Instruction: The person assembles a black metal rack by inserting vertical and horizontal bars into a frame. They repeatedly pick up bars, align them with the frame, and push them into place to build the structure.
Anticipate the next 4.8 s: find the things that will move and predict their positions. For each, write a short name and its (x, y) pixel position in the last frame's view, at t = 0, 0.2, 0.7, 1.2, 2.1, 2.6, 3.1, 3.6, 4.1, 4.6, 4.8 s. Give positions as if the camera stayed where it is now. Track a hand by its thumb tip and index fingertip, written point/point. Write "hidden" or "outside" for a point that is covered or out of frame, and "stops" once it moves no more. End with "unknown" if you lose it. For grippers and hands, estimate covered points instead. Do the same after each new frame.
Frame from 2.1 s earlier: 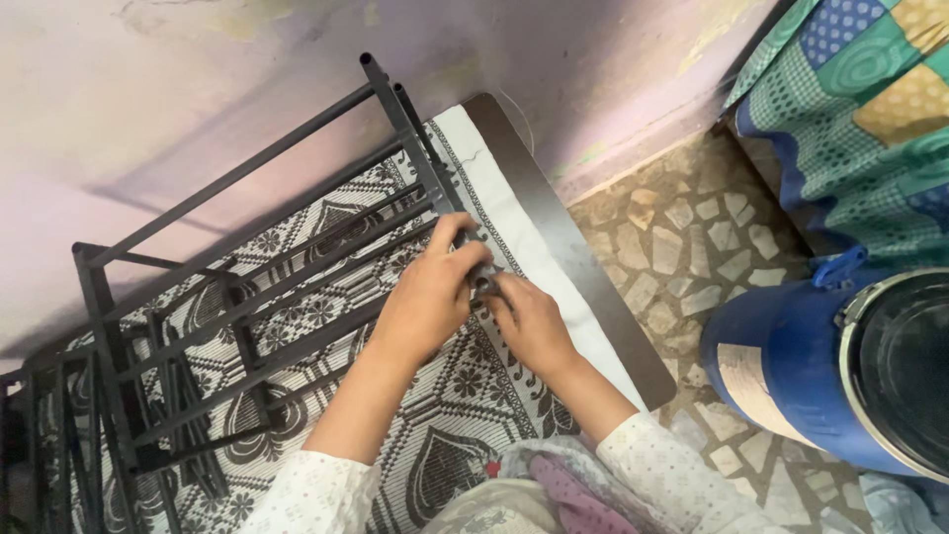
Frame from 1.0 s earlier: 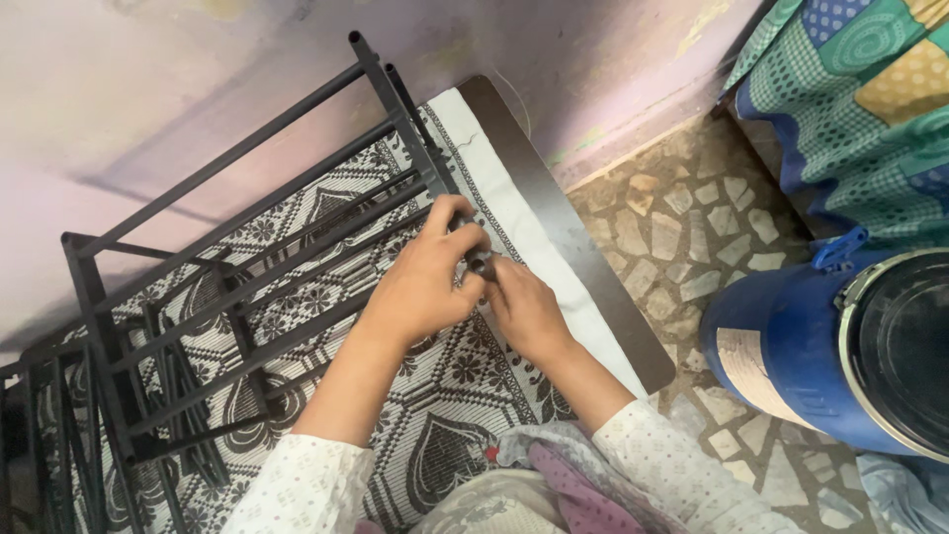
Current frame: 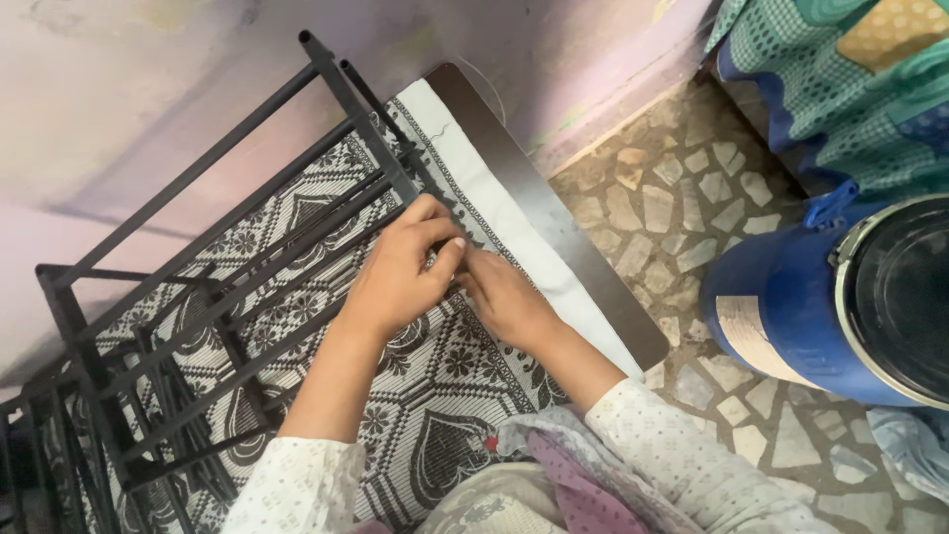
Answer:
black metal rack frame: (249, 289) (255, 288) (257, 296) (252, 301) (282, 362) (323, 410) (310, 408) (390, 272) (340, 261) (273, 286) (239, 327)
left hand: (457, 245)/(460, 243) (458, 243)/(461, 241) (462, 249)/(455, 246) (240, 339)/(208, 316) (236, 438)/(261, 413) (218, 507)/(219, 487) (173, 499)/(172, 468) (253, 287)/(214, 246) (174, 334)/(131, 302) (268, 496)/(249, 474) (224, 493)/(209, 472)
right hand: (462, 275)/(456, 251) (462, 275)/(457, 259) (465, 281)/(461, 268) (450, 299)/(449, 262) (504, 378)/(495, 337) (480, 312)/(487, 310) (488, 414)/(474, 389) (435, 415)/(426, 394) (323, 439)/(310, 431) (279, 459)/(270, 448) (216, 527)/(192, 500)

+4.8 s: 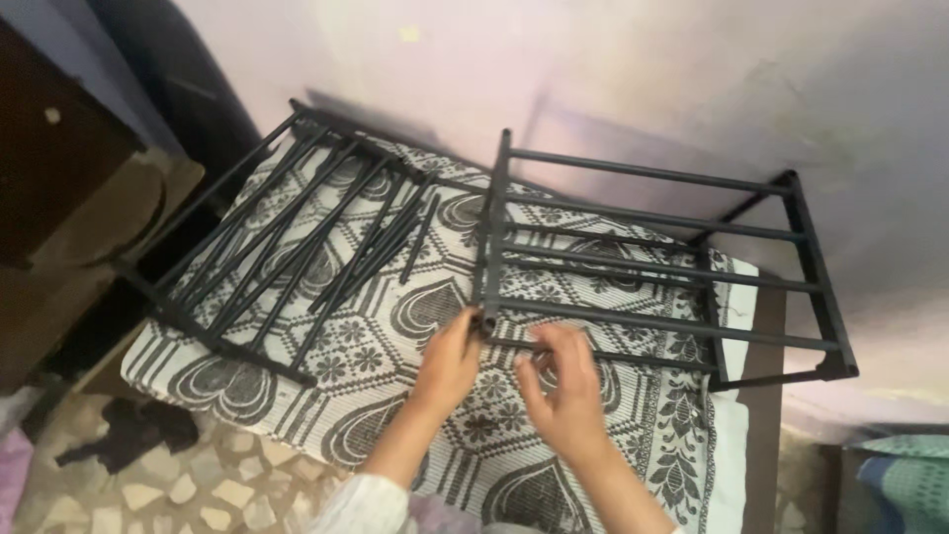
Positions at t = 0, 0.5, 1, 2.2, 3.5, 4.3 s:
black metal rack frame: (645, 282) (602, 260) (598, 258) (609, 256) (596, 253) (598, 255)
left hand: (476, 335)/(479, 313) (479, 323)/(480, 311) (486, 327)/(484, 317) (499, 334)/(508, 321) stops
right hand: (521, 360)/(534, 330) (478, 331)/(473, 296) (489, 324)/(479, 290) (476, 297)/(472, 289) (478, 267)/(474, 267) (478, 278)/(476, 274)

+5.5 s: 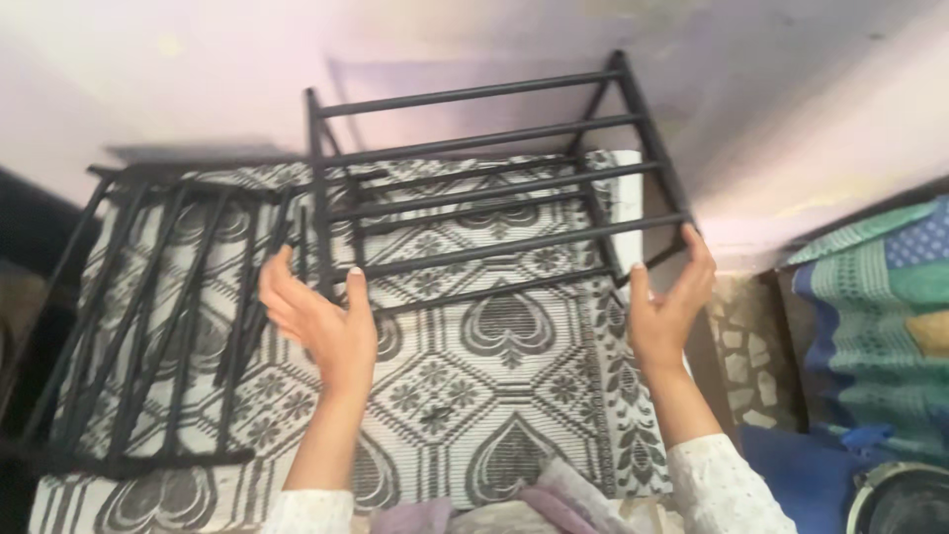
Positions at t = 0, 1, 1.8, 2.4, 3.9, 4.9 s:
black metal rack frame: (482, 193) (416, 210) (446, 222) (457, 212) (480, 219) (505, 264)
left hand: (362, 272)/(301, 246) (683, 244)/(656, 184) (672, 289)/(677, 208) (307, 235)/(277, 231) (294, 188)/(312, 183) (326, 257)/(343, 274)
right hand: (636, 269)/(683, 230) (619, 294)/(637, 262) (653, 279)/(656, 259) (630, 227)/(622, 209) (649, 169)/(649, 146) (625, 237)/(609, 232)

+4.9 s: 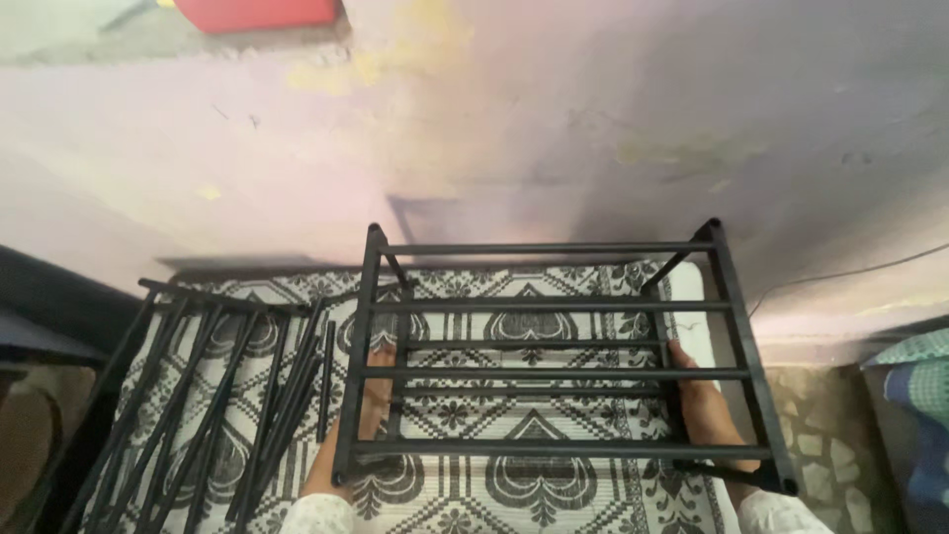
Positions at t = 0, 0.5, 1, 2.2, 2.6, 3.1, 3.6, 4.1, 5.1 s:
black metal rack frame: (549, 356) (548, 343) (543, 329) (564, 321) stops
short black metal rod: (326, 380) (326, 380) (326, 380) (326, 380) (326, 380) (326, 380) (349, 395) (357, 469) (372, 363)
short black metal rod: hidden hidden hidden hidden hidden hidden hidden (330, 433) (211, 435)
left hand: (363, 356)/(380, 367) (307, 291)/(351, 278) (342, 293)/(362, 265) (340, 453)/(299, 402) (85, 512)/(65, 500) (157, 505)/(131, 488) (303, 481)/(297, 457) (345, 497)/(318, 462) (321, 456)/(318, 443)
right hand: (688, 356)/(667, 343) (800, 298)/(747, 283) (768, 288)/(740, 259) (563, 468)/(578, 392) outside/(192, 507) (303, 433)/(294, 404) (361, 410)/(370, 384) (366, 533)/(377, 530) (350, 444)/(345, 425)

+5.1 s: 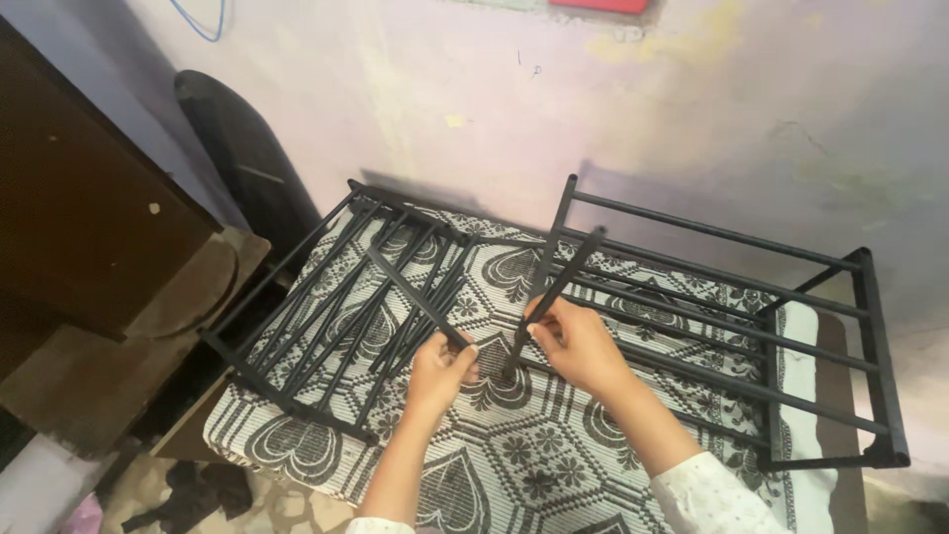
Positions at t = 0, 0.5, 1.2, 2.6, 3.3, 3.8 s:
short black metal rod: (565, 276) (539, 293) (540, 284) stops
short black metal rod: (417, 297) (478, 194) (631, 143) (593, 123) stops
short black metal rod: (509, 243) (509, 243) hidden (522, 257) (514, 230) (637, 153)
left hand: (473, 349)/(470, 341) (505, 264)/(506, 251) (561, 234)/(555, 208) (506, 275)/(513, 244) (494, 230)/(498, 223) (568, 169)/(590, 146)
right hand: (531, 330)/(531, 315) (571, 279)/(572, 267) (587, 170)/(592, 162) (585, 220)/(591, 202) (586, 245)/(584, 232) (609, 204)/(621, 171)

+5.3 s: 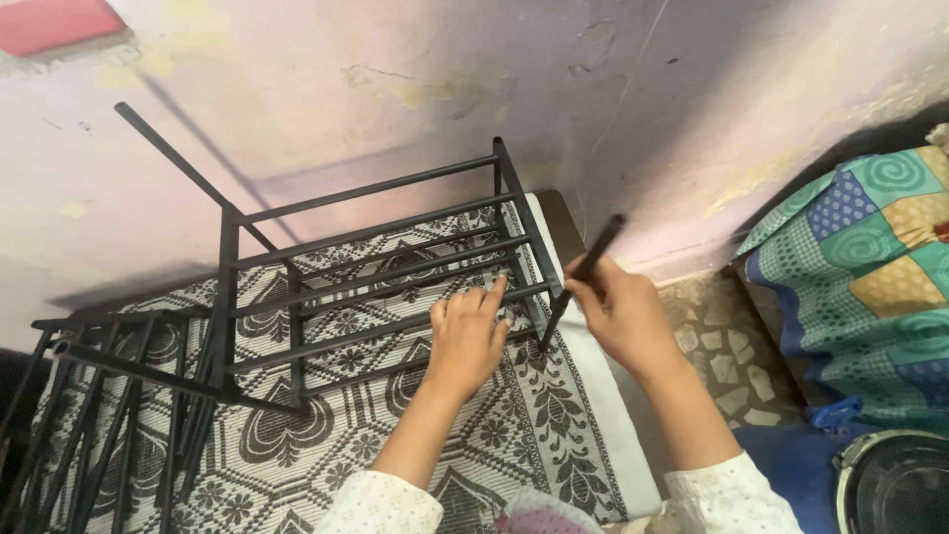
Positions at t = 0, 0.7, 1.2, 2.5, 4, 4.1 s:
black metal rack frame: (389, 285) (393, 289) (351, 309) (351, 309) (388, 291) (388, 293)
short black metal rod: (592, 257) (585, 299) stops
short black metal rod: hidden hidden hidden (166, 296) (529, 87) (506, 96)
left hand: (506, 325)/(500, 277) (488, 334)/(487, 293) (214, 430)/(215, 437) (108, 403)/(84, 366) (479, 300)/(449, 258) (480, 300)/(450, 258)
right hand: (573, 286)/(575, 272) (578, 305)/(651, 261) (221, 502)/(196, 499) (134, 401)/(141, 339) (504, 134)/(506, 130) (498, 138)/(501, 129)

